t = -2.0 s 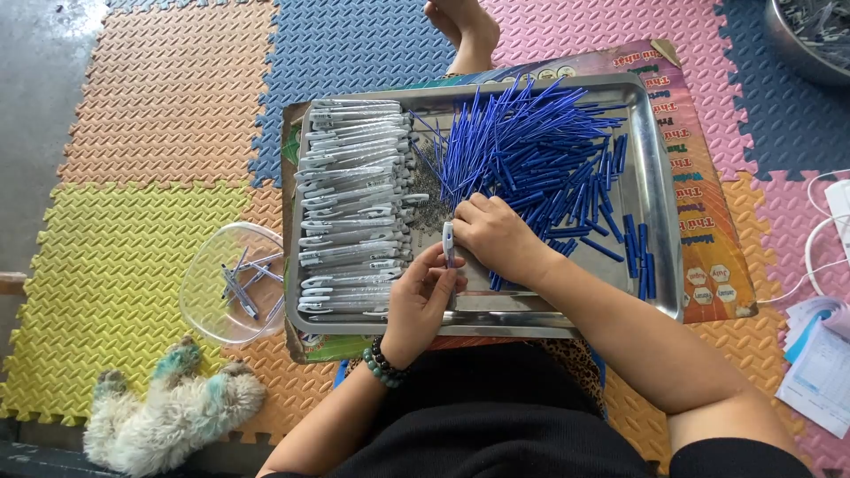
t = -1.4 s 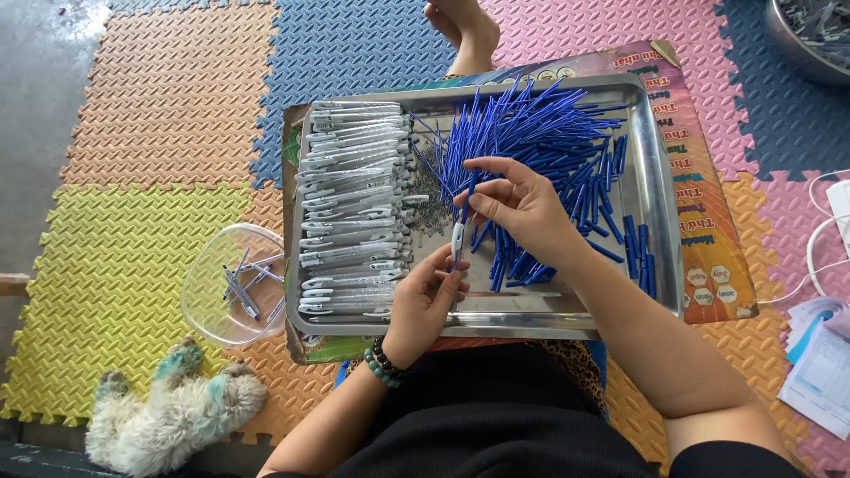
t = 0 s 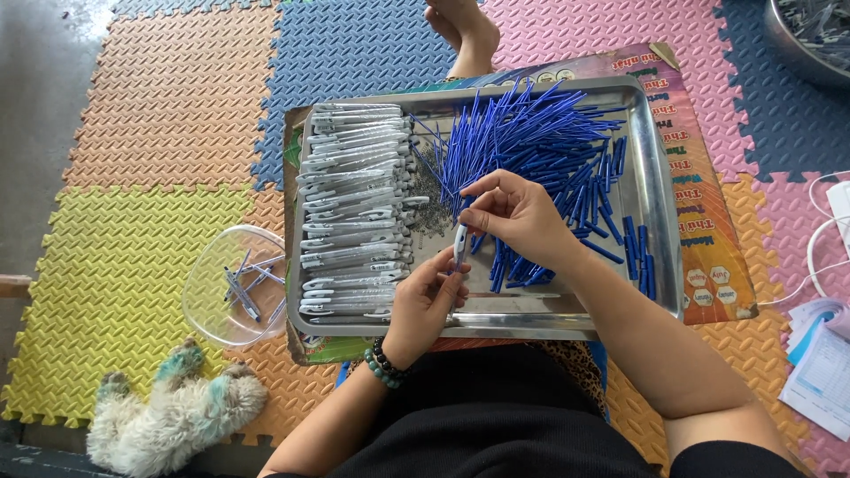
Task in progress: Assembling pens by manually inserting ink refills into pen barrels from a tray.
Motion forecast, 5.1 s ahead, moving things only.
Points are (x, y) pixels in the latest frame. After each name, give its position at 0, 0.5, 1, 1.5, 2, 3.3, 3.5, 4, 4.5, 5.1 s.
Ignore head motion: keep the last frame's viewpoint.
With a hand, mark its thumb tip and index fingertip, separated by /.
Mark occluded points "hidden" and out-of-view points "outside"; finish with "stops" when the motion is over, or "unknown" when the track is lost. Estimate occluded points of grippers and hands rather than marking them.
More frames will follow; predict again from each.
white pen barrel: (457, 259) (457, 252) (454, 248) (458, 253) (286, 215) (214, 232) (200, 251) hidden hidden hidden
left hand: (458, 276)/(457, 243) (459, 277)/(460, 243) (458, 276)/(457, 239) (455, 275)/(458, 243) (299, 241)/(286, 216) (227, 252)/(212, 235) (213, 268)/(185, 250) (311, 234)/(307, 212) (318, 237)/(314, 225) (412, 238)/(416, 215)
right hand: (467, 217)/(465, 194) (468, 205)/(462, 204) (461, 214)/(458, 214) (470, 211)/(464, 213) (454, 242)/(456, 237) (442, 226)/(441, 223) (451, 220)/(448, 216) (469, 205)/(470, 198) (480, 195)/(480, 192) (478, 192)/(476, 192)

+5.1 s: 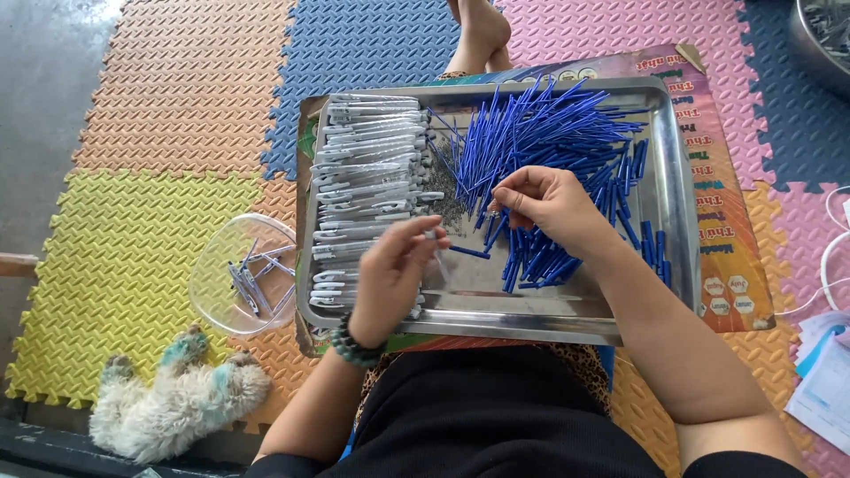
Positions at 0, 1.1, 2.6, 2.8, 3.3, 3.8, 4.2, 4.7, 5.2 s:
white pen barrel: (437, 255) (449, 242) (468, 253) (465, 249) (468, 254) (462, 258) (451, 253) (462, 250) (467, 248)
short blue pen plunger: (469, 251) (469, 251) (469, 251) (469, 251) (469, 251) (469, 251) (467, 247) (481, 215) (486, 212)
left hand: (431, 238)/(436, 215) (463, 243)/(457, 221) (470, 274)/(468, 238) (467, 270)/(465, 235) (470, 274)/(468, 240) (467, 272)/(465, 240) (458, 267)/(450, 233) (465, 267)/(459, 232) (469, 267)/(467, 232)
right hand: (499, 193)/(496, 193) (481, 226)/(478, 219) (470, 192)/(476, 194) (499, 193)/(490, 182) (485, 217)/(484, 210) (494, 213)/(476, 192) (476, 251)/(481, 242) (498, 213)/(490, 209) (504, 207)/(499, 202)

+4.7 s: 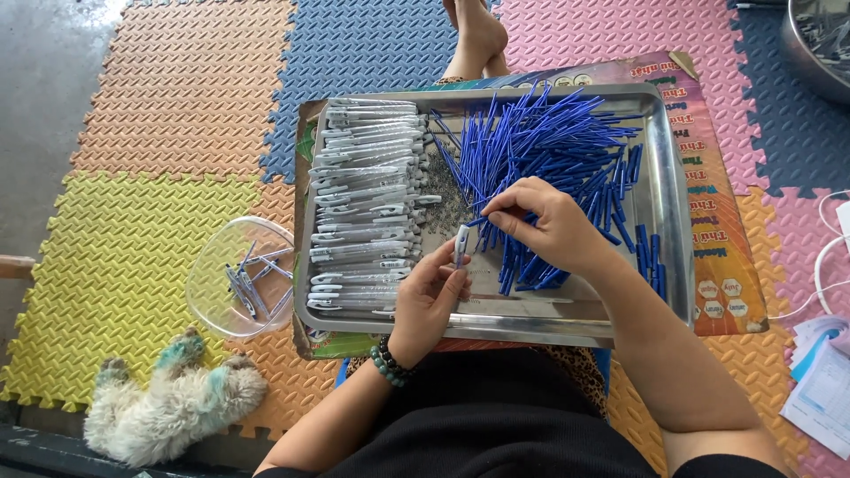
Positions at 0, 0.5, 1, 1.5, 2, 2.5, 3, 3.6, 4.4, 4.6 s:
white pen barrel: (460, 255) (465, 253) (472, 255) (469, 260) (475, 245) (483, 244) (480, 242) (481, 251) (258, 216) (213, 209)
left hand: (462, 272)/(456, 237) (466, 272)/(464, 237) (470, 275)/(477, 242) (471, 276)/(475, 243) (461, 268)/(469, 243) (465, 270)/(475, 252) (462, 271)/(473, 254) (463, 275)/(475, 257) (355, 263)/(364, 243) (225, 244)/(218, 231)
right hand: (495, 218)/(487, 214) (501, 212)/(496, 207) (489, 222)/(490, 198) (484, 234)/(483, 203) (490, 205)/(489, 195) (507, 190)/(502, 190) (500, 198)/(498, 199) (503, 206)/(498, 208) (505, 193)/(505, 189) (484, 210)/(487, 208)

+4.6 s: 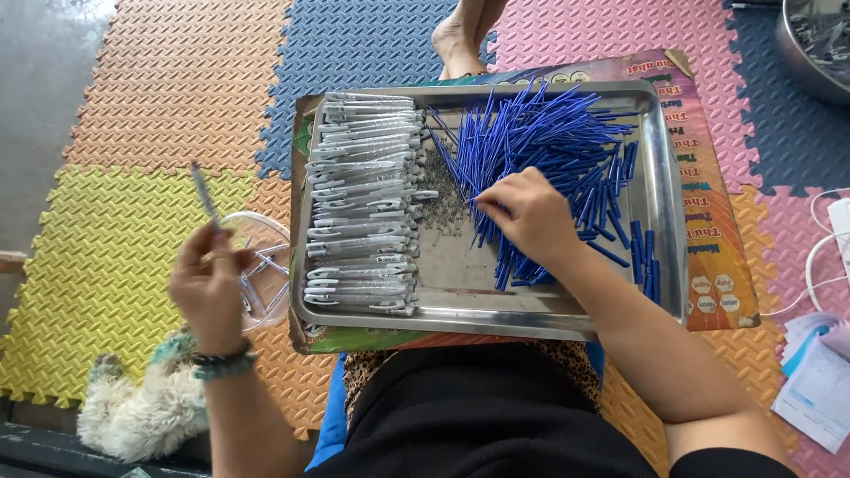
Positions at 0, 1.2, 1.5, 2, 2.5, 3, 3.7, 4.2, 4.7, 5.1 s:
white pen barrel: hidden hidden hidden (363, 232) (467, 261) (471, 258) (472, 260) (458, 265) (462, 258) (451, 254)
left hand: (219, 237)/(213, 224) (312, 258)/(316, 245) (306, 258)/(309, 245) (363, 229)/(356, 199) (472, 270)/(466, 247) (475, 263)/(467, 244) (470, 268)/(467, 247) (454, 271)/(458, 239) (466, 268)/(460, 231) (451, 260)/(444, 223)
right hand: (479, 205)/(483, 202) (475, 278)/(470, 276) (474, 263)/(464, 256) (489, 217)/(494, 213) (478, 242)/(477, 234) (483, 242)/(485, 232) (478, 242)/(478, 237) (528, 195)/(540, 178) (522, 174)/(520, 172) (500, 166)/(520, 164)

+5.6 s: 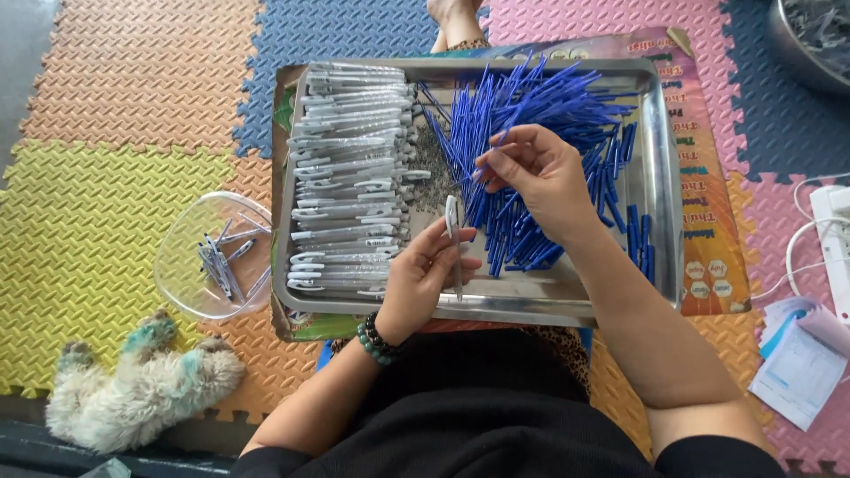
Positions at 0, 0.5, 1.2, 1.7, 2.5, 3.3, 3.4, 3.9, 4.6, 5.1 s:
short blue pen plunger: hidden hidden hidden hidden (483, 181) (476, 198) (474, 200) hidden hidden hidden
left hand: (451, 250)/(450, 212) (455, 252)/(459, 217) (449, 248)/(452, 212) (448, 247)/(448, 214) (458, 255)/(463, 220) (456, 254)/(462, 221) (456, 253)/(461, 222) (455, 255)/(462, 228) stops
right hand: (491, 155)/(494, 143) (480, 172)/(486, 135) (483, 174)/(473, 173) (473, 206)/(478, 203) (488, 184)/(488, 154) (486, 189)/(475, 187) (485, 193)/(474, 194) (480, 202)/(481, 209) (481, 201)/(483, 211) (482, 199)/(477, 204)

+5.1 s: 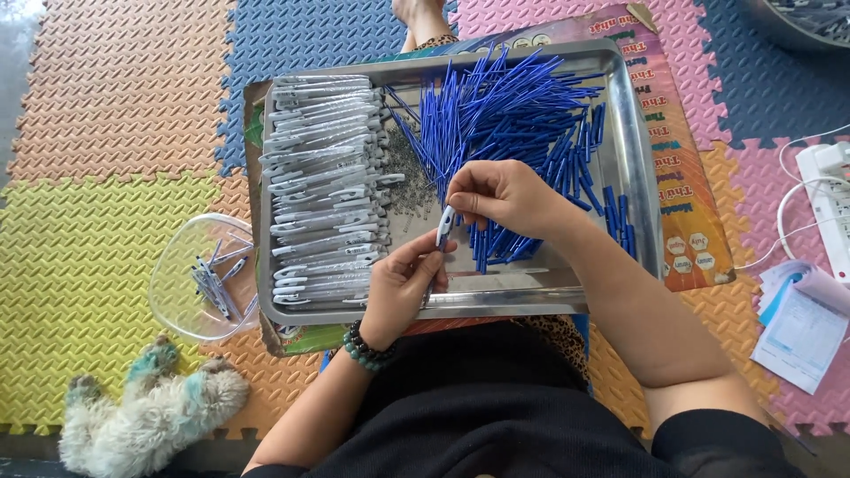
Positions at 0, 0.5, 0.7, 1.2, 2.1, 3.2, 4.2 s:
white pen barrel: (441, 240) (446, 228) (447, 227) (173, 202) hidden hidden hidden
left hand: (436, 255)/(440, 229) (435, 255)/(439, 232) (437, 256)/(439, 233) (204, 241)/(189, 224) (288, 257)/(290, 247) (437, 257)/(426, 233) (419, 253)/(410, 214)
right hand: (454, 197)/(450, 202) (461, 180)/(458, 187) (462, 182)/(458, 188) (433, 284)/(437, 268) (431, 239)/(425, 233) (436, 236)/(432, 231) (456, 167)/(452, 173)

